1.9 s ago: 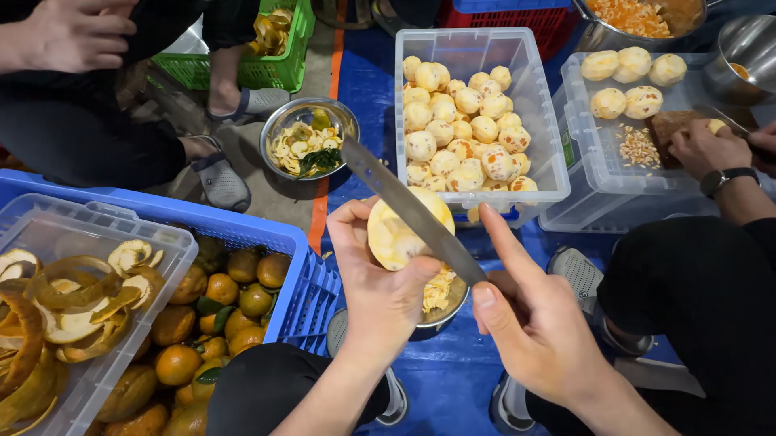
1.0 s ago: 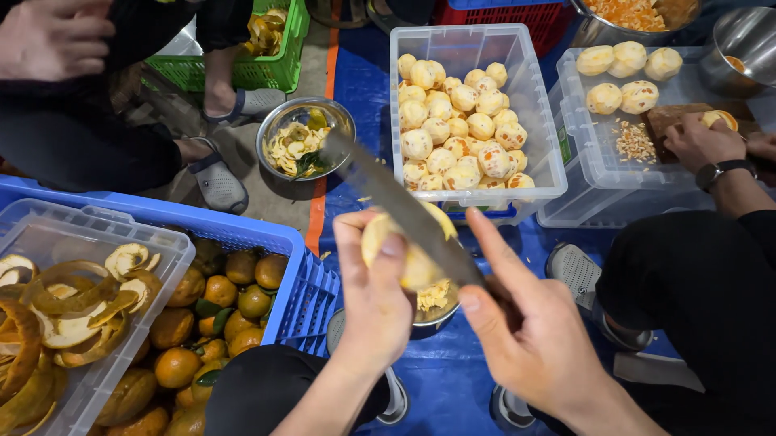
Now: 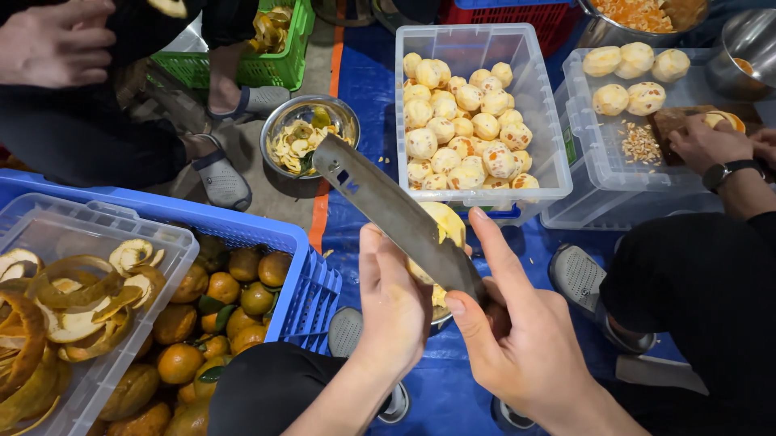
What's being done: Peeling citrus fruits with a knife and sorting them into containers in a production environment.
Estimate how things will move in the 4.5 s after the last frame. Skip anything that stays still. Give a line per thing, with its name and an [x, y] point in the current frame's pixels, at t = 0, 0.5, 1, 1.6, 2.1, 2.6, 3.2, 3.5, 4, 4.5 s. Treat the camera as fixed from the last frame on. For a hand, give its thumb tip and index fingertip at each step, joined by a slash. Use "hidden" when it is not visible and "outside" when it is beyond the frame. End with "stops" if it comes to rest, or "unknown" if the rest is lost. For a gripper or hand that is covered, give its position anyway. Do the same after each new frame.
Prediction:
knife with red handle: [427, 246] [461, 225] [485, 216] [507, 236] [520, 236] [520, 225] [524, 223] [510, 227] [466, 244] [448, 257]
peeled pale yellow citrus fruit: [433, 236] [452, 258] [426, 237] [453, 235] [480, 236] [445, 234] [451, 243] [442, 241] [451, 243] [447, 251]
left hand: [390, 228]/[407, 233] [416, 233]/[430, 234] [378, 209]/[443, 213] [426, 238]/[402, 200] [488, 282]/[417, 209] [444, 235]/[412, 195] [441, 263]/[428, 194] [404, 230]/[430, 201] [403, 235]/[419, 202] [391, 225]/[432, 205]
right hand: [456, 299]/[480, 216] [482, 280]/[494, 207] [512, 250]/[487, 225] [522, 228]/[487, 190] [495, 273]/[477, 252] [497, 249]/[480, 254] [479, 259]/[475, 255] [491, 262]/[484, 227] [500, 283]/[502, 204] [488, 299]/[493, 219]

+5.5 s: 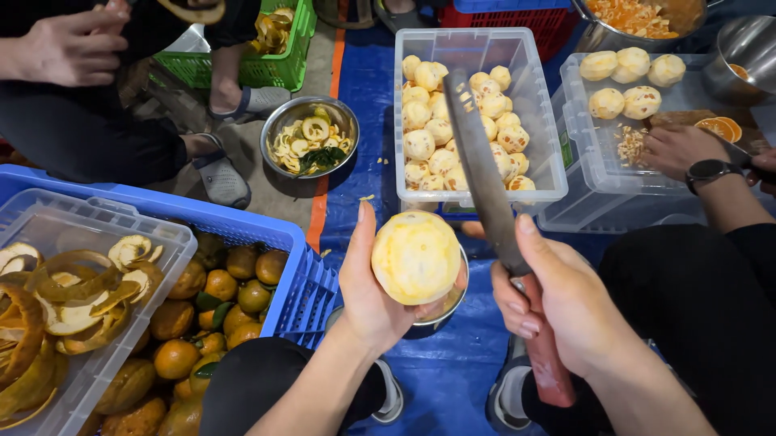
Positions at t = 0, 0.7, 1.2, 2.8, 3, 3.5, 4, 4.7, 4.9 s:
knife with red handle: [504, 240] [664, 174] [697, 163] hidden [513, 193] [569, 173] [518, 189] [493, 201] [490, 194]
peeled pale yellow citrus fruit: [416, 257] [496, 257] [557, 123] hidden hidden hidden hidden hidden hidden
green-orange citrus fruit: hidden hidden hidden [182, 397] [192, 332] [487, 213] [470, 223] [460, 229] [456, 223]
left hand: [366, 203]/[453, 245] [455, 230]/[464, 250] [394, 168]/[399, 184] [215, 410]/[172, 378] [219, 344]/[184, 310] [513, 249]/[481, 164] [510, 258]/[467, 178] [489, 258]/[456, 194] [485, 253]/[453, 191]
right hand: [519, 219]/[455, 229] [704, 142]/[628, 155] [735, 132]/[663, 142] [534, 202]/[529, 202] [517, 233]/[509, 225] [536, 179]/[516, 183] [498, 193]/[490, 221] [476, 201]/[472, 233] [471, 195]/[475, 229]

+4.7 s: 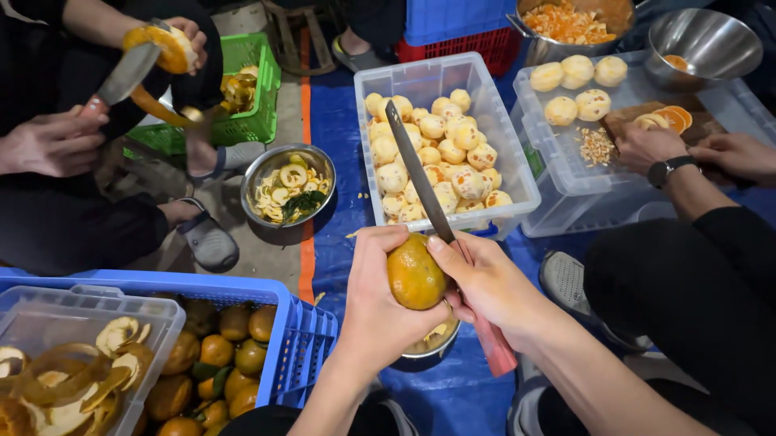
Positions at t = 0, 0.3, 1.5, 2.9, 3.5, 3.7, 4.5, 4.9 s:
knife with red handle: [446, 236] [443, 230] [435, 259] [495, 310] [476, 317] [480, 316] [468, 292] [474, 293]
green-orange citrus fruit: [416, 271] [412, 266] [400, 290] [426, 260] [425, 256] [427, 256] [431, 255] [436, 258]
left hand: [449, 294]/[406, 239] [445, 290]/[403, 236] [404, 328]/[406, 263] [448, 273]/[419, 271] [455, 275]/[417, 273] [456, 275]/[426, 266] [403, 233]/[431, 240] [403, 236]/[428, 237]
right hand: [429, 239]/[433, 270] [425, 233]/[436, 265] [455, 297]/[423, 252] [447, 245]/[456, 271] [425, 241]/[442, 269] [427, 238]/[444, 271] [436, 236]/[447, 245] [442, 240]/[466, 256]

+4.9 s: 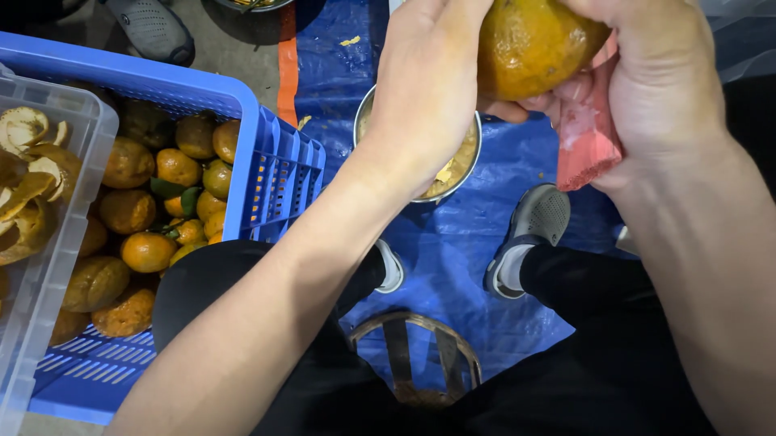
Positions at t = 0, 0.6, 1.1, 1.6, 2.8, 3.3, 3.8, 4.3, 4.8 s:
knife with red handle: [588, 121] [595, 119] [600, 100] [568, 81] [560, 85] [578, 80] [588, 59] [604, 57] [624, 33]
green-orange citrus fruit: [537, 42] [531, 43] [534, 20] [453, 28] [470, 32] [465, 26] [479, 38] [482, 36] outside
right hand: outside/[598, 45] outside/[613, 30] outside/[610, 39] outside/[513, 11] [516, 7]/outside outside [500, 41]/[518, 15] [517, 60]/[527, 1] [531, 32]/outside

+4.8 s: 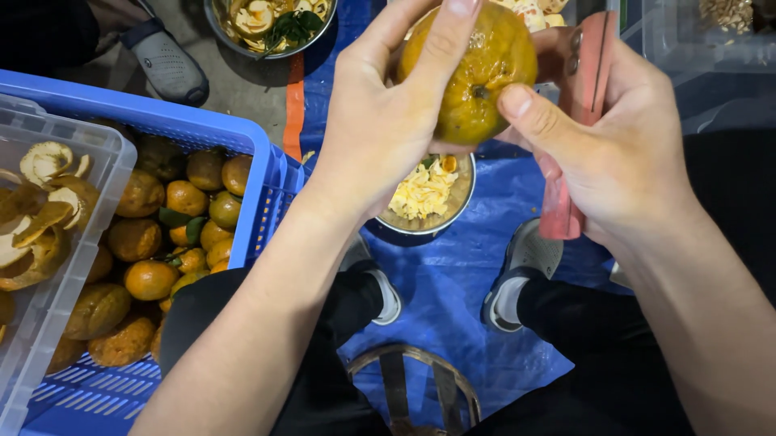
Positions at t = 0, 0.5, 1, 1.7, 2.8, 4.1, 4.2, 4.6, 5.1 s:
knife with red handle: [582, 103] [595, 98] [605, 88] [632, 81] [627, 80] [646, 60] [650, 63] [626, 51] [559, 76]
green-orange citrus fruit: [469, 73] [483, 68] [493, 68] [507, 69] [507, 90] [515, 83] [525, 75] [447, 61] [428, 44]
left hand: [468, 11]/outside [513, 94]/[457, 3] [503, 98]/outside [529, 129]/outside [503, 51]/[500, 16] [507, 158]/[496, 1] [535, 153]/outside [414, 17]/[441, 17] [445, 37]/[401, 11]
right hand: [505, 101]/[518, 48] [523, 91]/[537, 39] [529, 86]/[547, 34] [551, 79]/[562, 26] [536, 83]/[553, 43] [569, 48]/[570, 30] [601, 29]/[574, 30] [570, 48]/[579, 75] [595, 92]/outside

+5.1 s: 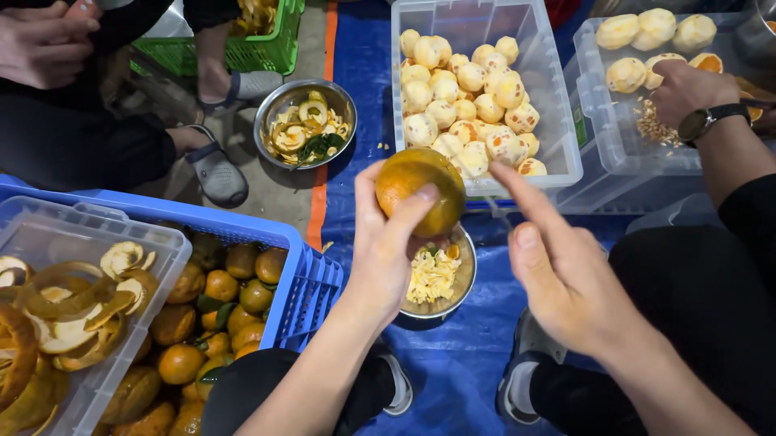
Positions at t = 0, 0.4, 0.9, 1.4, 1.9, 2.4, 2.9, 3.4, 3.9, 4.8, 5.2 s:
knife with red handle: [500, 216] [458, 214] [459, 220] [458, 212] [447, 216] [448, 201] [460, 195] [475, 195] [473, 196] [483, 187] [474, 187]
green-orange citrus fruit: [420, 191] [411, 191] [409, 189] [422, 204] [420, 216] [442, 236] [432, 212] [432, 217] [423, 207] [441, 224] [426, 211]
left hand: [429, 192]/[402, 170] [419, 195]/[388, 170] [417, 194]/[384, 163] [434, 206]/[405, 173] [411, 193]/[415, 174] [430, 204]/[452, 194] [453, 215]/[419, 181] [414, 185]/[462, 210] [468, 225]/[413, 175] [426, 212]/[464, 212] [470, 233]/[408, 188]
right hand: [516, 229]/[498, 164] [490, 249]/[477, 182] [485, 255]/[471, 185] [481, 249]/[472, 182] [478, 255]/[477, 177] [485, 244]/[476, 175] [490, 233]/[478, 175] [498, 232]/[478, 175] [500, 234]/[482, 175] [515, 234]/[484, 183] [508, 237]/[488, 176]

